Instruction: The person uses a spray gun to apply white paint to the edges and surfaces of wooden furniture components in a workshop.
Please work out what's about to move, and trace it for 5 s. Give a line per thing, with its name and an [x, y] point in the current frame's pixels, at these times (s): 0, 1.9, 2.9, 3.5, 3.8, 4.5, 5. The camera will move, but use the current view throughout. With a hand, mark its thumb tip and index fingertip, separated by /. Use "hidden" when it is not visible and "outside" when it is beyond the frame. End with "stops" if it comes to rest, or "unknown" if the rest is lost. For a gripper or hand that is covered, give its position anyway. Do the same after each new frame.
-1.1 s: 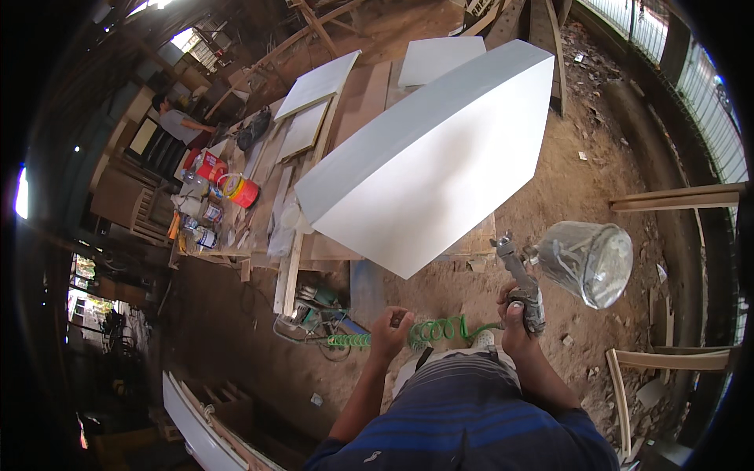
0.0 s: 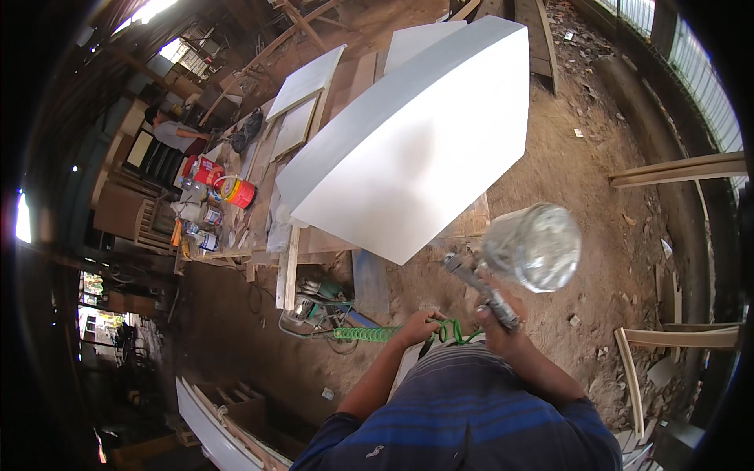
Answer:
metal spray gun with paint cup: [509, 265] [517, 268] [555, 258] [523, 273] [552, 265] [552, 249] [547, 247]
green coiled air hose: [395, 334] [404, 329] [411, 332] [409, 333] [408, 333] [418, 327] [417, 328]
left hand: [439, 326]/[443, 320] [449, 330]/[450, 326] [455, 335]/[454, 330] [452, 336]/[453, 330] [452, 337]/[454, 330] [461, 328]/[461, 324] [464, 329]/[464, 326]
right hand: [478, 308]/[479, 275] [494, 310]/[495, 283] [523, 291]/[532, 265] [506, 311]/[508, 285] [522, 299]/[529, 277] [534, 279]/[541, 261] [533, 278]/[539, 261]

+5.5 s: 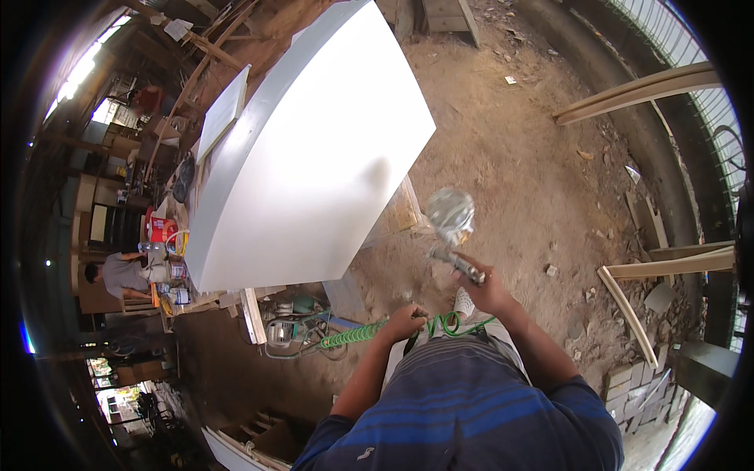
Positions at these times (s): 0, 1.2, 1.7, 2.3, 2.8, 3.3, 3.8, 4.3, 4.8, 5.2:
metal spray gun with paint cup: [452, 235] [535, 99] [511, 129] [544, 77] [505, 171] [500, 176] [479, 202] [501, 176] [454, 220] [455, 217]
green coiled air hose: [377, 330] [371, 328] [368, 331] [362, 331] [383, 325] [396, 312] [394, 319] [397, 312] [388, 324] [384, 328]
left hand: [424, 321]/[424, 316] [432, 295]/[434, 286] [431, 301]/[433, 294] [419, 300]/[423, 292] [420, 325]/[423, 321] [421, 324]/[422, 319] [420, 332]/[422, 327] [423, 324]/[425, 318] [413, 338]/[415, 333] [409, 344]/[411, 339]
right hand: [454, 276]/[455, 256] [501, 151]/[500, 155] [493, 177]/[502, 153] [497, 132]/[495, 125] [484, 201]/[493, 188] [482, 201]/[482, 201] [463, 236]/[468, 220] [480, 196]/[481, 198] [441, 256]/[445, 236] [438, 251]/[447, 233]

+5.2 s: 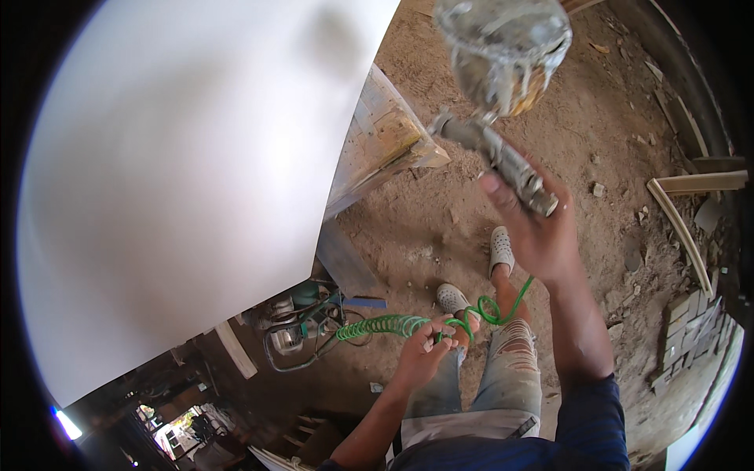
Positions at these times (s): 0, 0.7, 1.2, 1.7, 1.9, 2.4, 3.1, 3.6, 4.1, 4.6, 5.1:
metal spray gun with paint cup: [500, 100] [459, 183] [492, 158] [452, 234] [416, 283] [479, 242] [413, 277] [492, 129] outside [617, 135] [436, 350]
green coiled air hose: [406, 326] [392, 337] [384, 349] [380, 356] [377, 362] [371, 362] [373, 367] [384, 349] [402, 331] [389, 358] [347, 396]
left hand: [448, 342]/[450, 334] [436, 351]/[439, 342] [430, 360]/[433, 352] [426, 366]/[428, 357] [426, 372]/[430, 363] [422, 371]/[424, 362] [428, 375]/[431, 362] [450, 348]/[451, 335] [480, 310]/[478, 298] [470, 328]/[466, 315] [412, 353]/[414, 347]
right hand: [482, 183]/[488, 141] [444, 278]/[445, 228] [460, 249]/[476, 201] [434, 317]/[440, 272] [421, 355]/[418, 313] [437, 322]/[448, 280] [418, 353]/[415, 310] [481, 220]/[485, 172] [557, 47]/[554, 64] [586, 249]/[573, 243] [434, 412]/[424, 371]

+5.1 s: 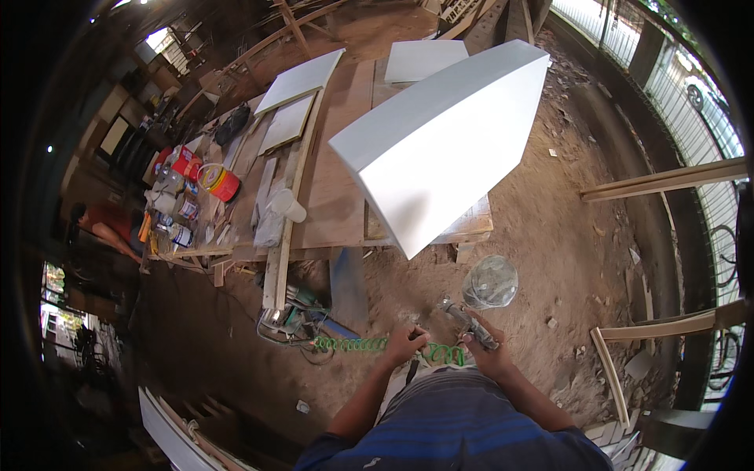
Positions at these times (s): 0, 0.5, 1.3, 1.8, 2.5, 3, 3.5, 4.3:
metal spray gun with paint cup: [481, 299] [417, 326] [347, 349] [303, 302] [316, 212] [339, 195] [329, 199] [323, 196]
green coiled air hose: [377, 345] [355, 347] [364, 306] stops
left hand: [428, 336]/[425, 337] [394, 339]/[380, 317] [372, 349]/[334, 316] [325, 306]/[294, 279] [339, 217]/[328, 197] [350, 192]/[349, 180] [348, 198]/[335, 183] [355, 386]/[355, 391]
right hand: [463, 338]/[466, 314] [421, 361]/[415, 338] [384, 371]/[373, 347] [385, 327]/[374, 306] [354, 299]/[358, 285] [380, 298]/[388, 286] [387, 292]/[395, 281] [381, 323]/[386, 322]

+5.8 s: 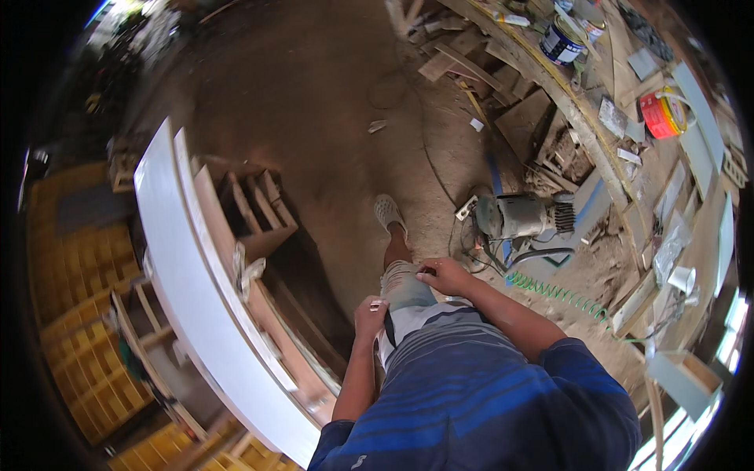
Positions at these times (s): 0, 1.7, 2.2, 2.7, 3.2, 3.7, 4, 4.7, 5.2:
power plug with black cord: [468, 224] [459, 211] [458, 203] [458, 203] hidden hidden hidden hidden hidden
left hand: [385, 301]/[383, 301] [351, 223]/[353, 219] [364, 217]/[364, 215] [392, 145]/[386, 149] unknown
right hand: [419, 278]/[420, 273] [447, 220]/[461, 230] [414, 236]/[419, 239] [453, 243]/[457, 243] [451, 220]/[457, 220] [447, 100]/[450, 102] [367, 35]/[370, 39] [257, 2]/[261, 2] [207, 30]/[208, 31]

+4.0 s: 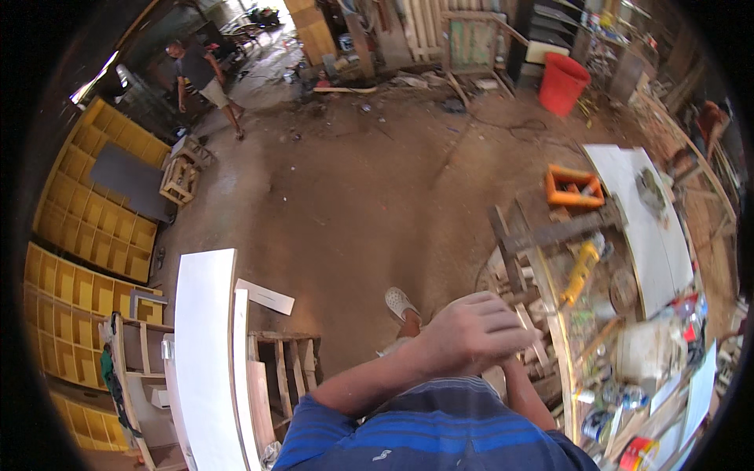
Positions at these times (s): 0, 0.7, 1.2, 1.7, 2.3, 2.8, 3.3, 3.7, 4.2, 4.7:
left hand: [516, 351]/[528, 339] [327, 207]/[326, 206] [295, 198]/[294, 198] [305, 255]/[309, 260] [376, 274]/[382, 279] [356, 229]/[359, 233] [360, 214]/[364, 215] [363, 228]/[366, 231] [388, 251]/[389, 252] [403, 257]/[409, 256]
right hand: [474, 337]/[475, 334] [393, 199]/[396, 198] [322, 173]/[323, 174] [280, 191]/[279, 196] [256, 227]/[256, 228] [240, 237]/[243, 238] [247, 241]/[250, 246] [251, 248]/[253, 253] [267, 267]/[270, 271] [285, 300]/[286, 304]

